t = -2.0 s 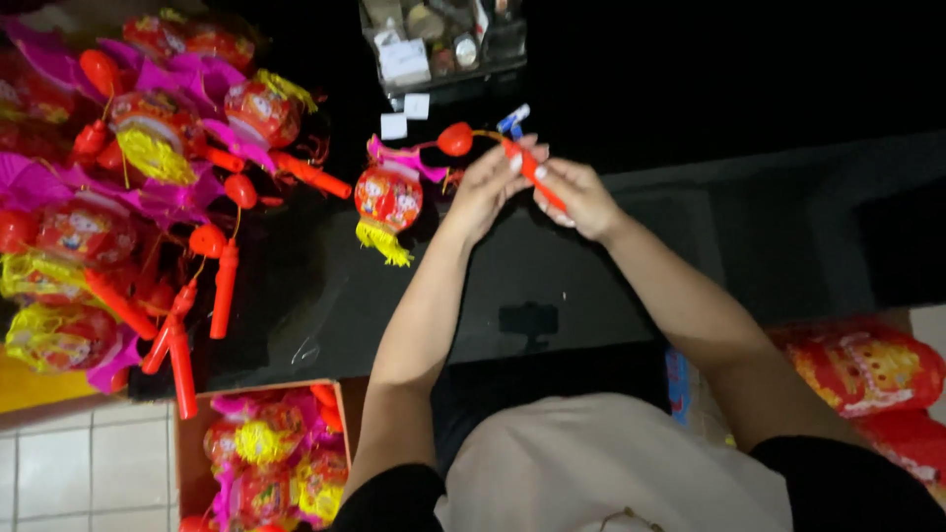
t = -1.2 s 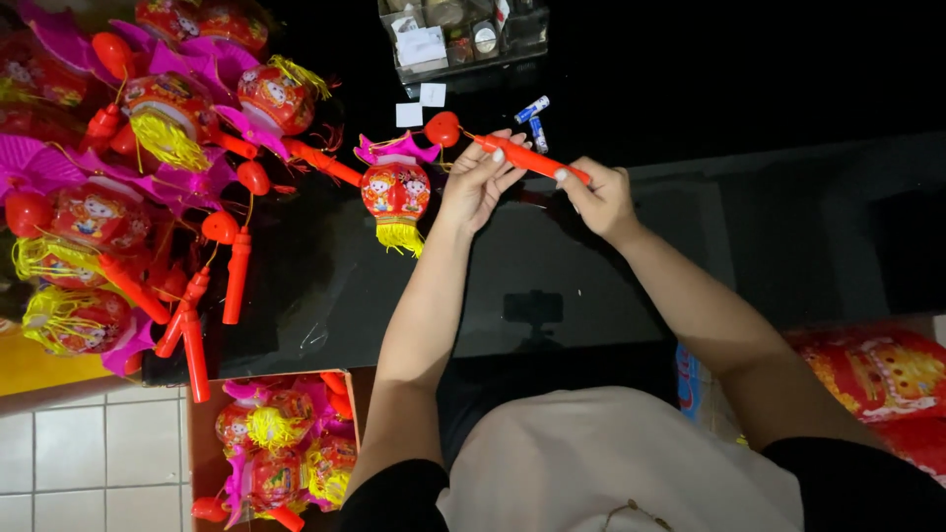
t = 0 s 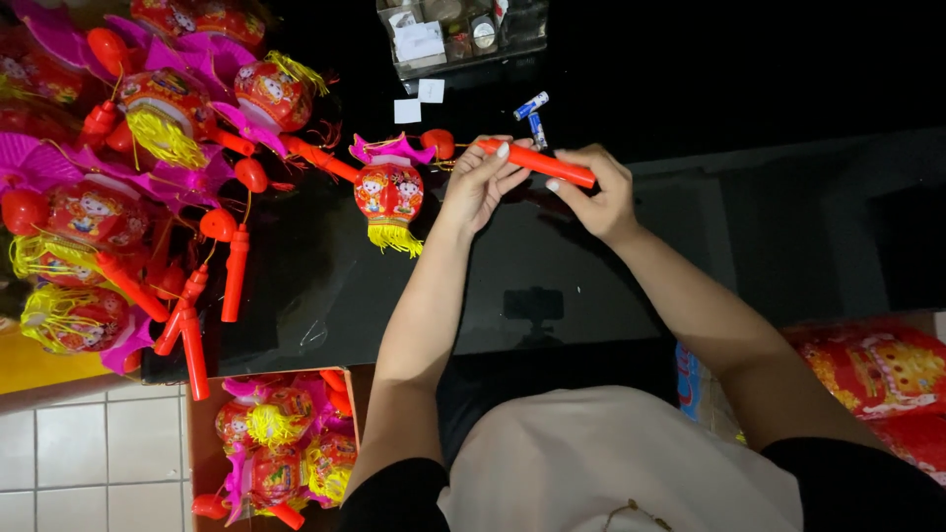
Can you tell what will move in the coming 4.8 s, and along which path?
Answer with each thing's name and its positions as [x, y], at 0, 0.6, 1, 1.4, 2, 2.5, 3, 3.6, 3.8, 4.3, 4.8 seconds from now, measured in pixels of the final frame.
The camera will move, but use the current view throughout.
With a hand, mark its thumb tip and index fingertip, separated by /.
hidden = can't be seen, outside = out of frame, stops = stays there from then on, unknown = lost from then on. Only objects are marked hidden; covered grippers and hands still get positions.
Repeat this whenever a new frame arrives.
red plastic handle tube: [551, 167] [540, 171] [512, 144] [481, 149] [491, 151] [506, 162] [515, 167] [518, 166] [518, 166] [514, 164] [527, 164]
blue and white battery: [531, 105] [531, 105] [531, 105] [531, 105] [525, 130] [576, 109] [566, 116] [570, 120] [564, 125] [561, 129] [574, 135]
blue and white battery: [537, 132] [537, 132] [537, 132] [537, 132] [552, 134] [565, 136] [548, 121] [548, 128] hidden hidden hidden
left hand: [507, 147]/[513, 137] [478, 132]/[483, 148] [499, 138]/[503, 142] [477, 130]/[468, 142] [491, 134]/[482, 143] [507, 145]/[494, 153] [518, 153]/[504, 159] [521, 156]/[505, 161] [521, 157]/[505, 161] [517, 154]/[500, 159] [527, 167]/[502, 163]
right hand: [550, 179]/[558, 151] [548, 180]/[535, 182] [525, 181]/[517, 153] [513, 148]/[523, 88] [519, 136]/[527, 123] [559, 98]/[545, 116] [547, 125]/[549, 114] [546, 130]/[540, 118] [542, 134]/[533, 115] [552, 129]/[536, 110] [551, 142]/[549, 135]

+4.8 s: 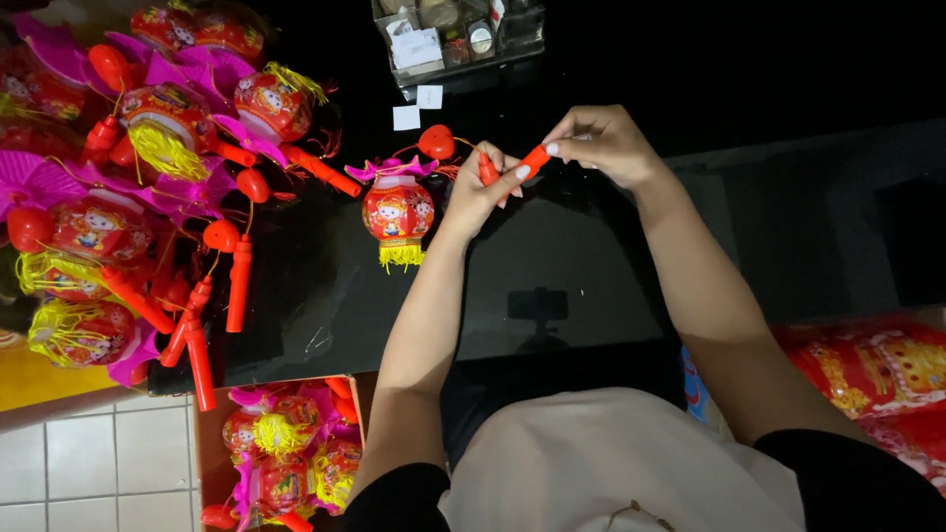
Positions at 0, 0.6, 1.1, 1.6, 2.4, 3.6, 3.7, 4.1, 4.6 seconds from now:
red plastic handle tube: [525, 170] [519, 166] [529, 150] [529, 175] [540, 181] [540, 179] [542, 186] [542, 176] [551, 193]
blue and white battery: [571, 140] [536, 133] hidden hidden hidden hidden hidden hidden hidden
left hand: [525, 172]/[499, 169] [520, 160]/[502, 165] [479, 146]/[490, 152] [490, 144]/[497, 144] [515, 153]/[514, 128] [518, 160]/[510, 139] stops
right hand: [548, 147]/[546, 140] [530, 138]/[528, 118] [537, 131]/[527, 124] [520, 184]/[515, 156] [535, 172]/[535, 158] [529, 183]/[528, 172] [535, 171]/[524, 177] [532, 184]/[535, 173] [540, 163]/[531, 181]

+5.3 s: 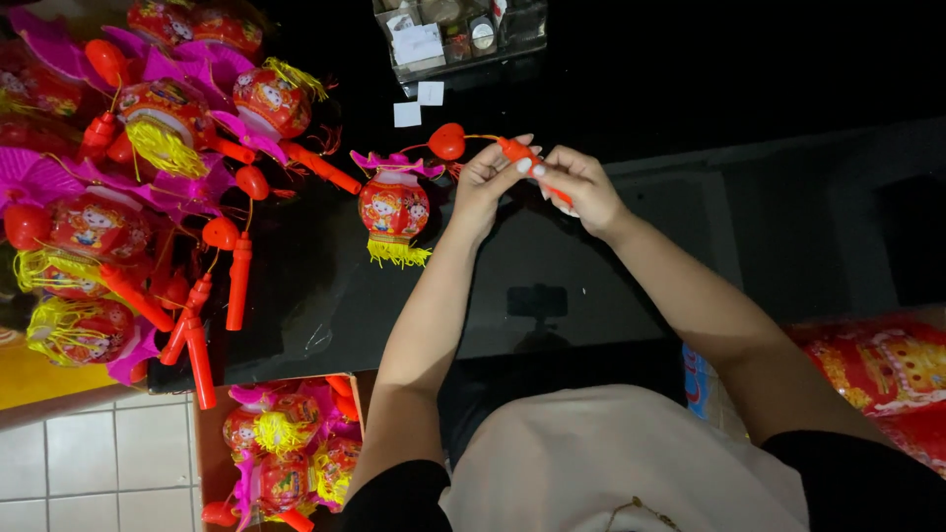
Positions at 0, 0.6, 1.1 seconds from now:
left hand: [531, 163]/[527, 136] [531, 168]/[529, 143] [418, 182]/[375, 163]

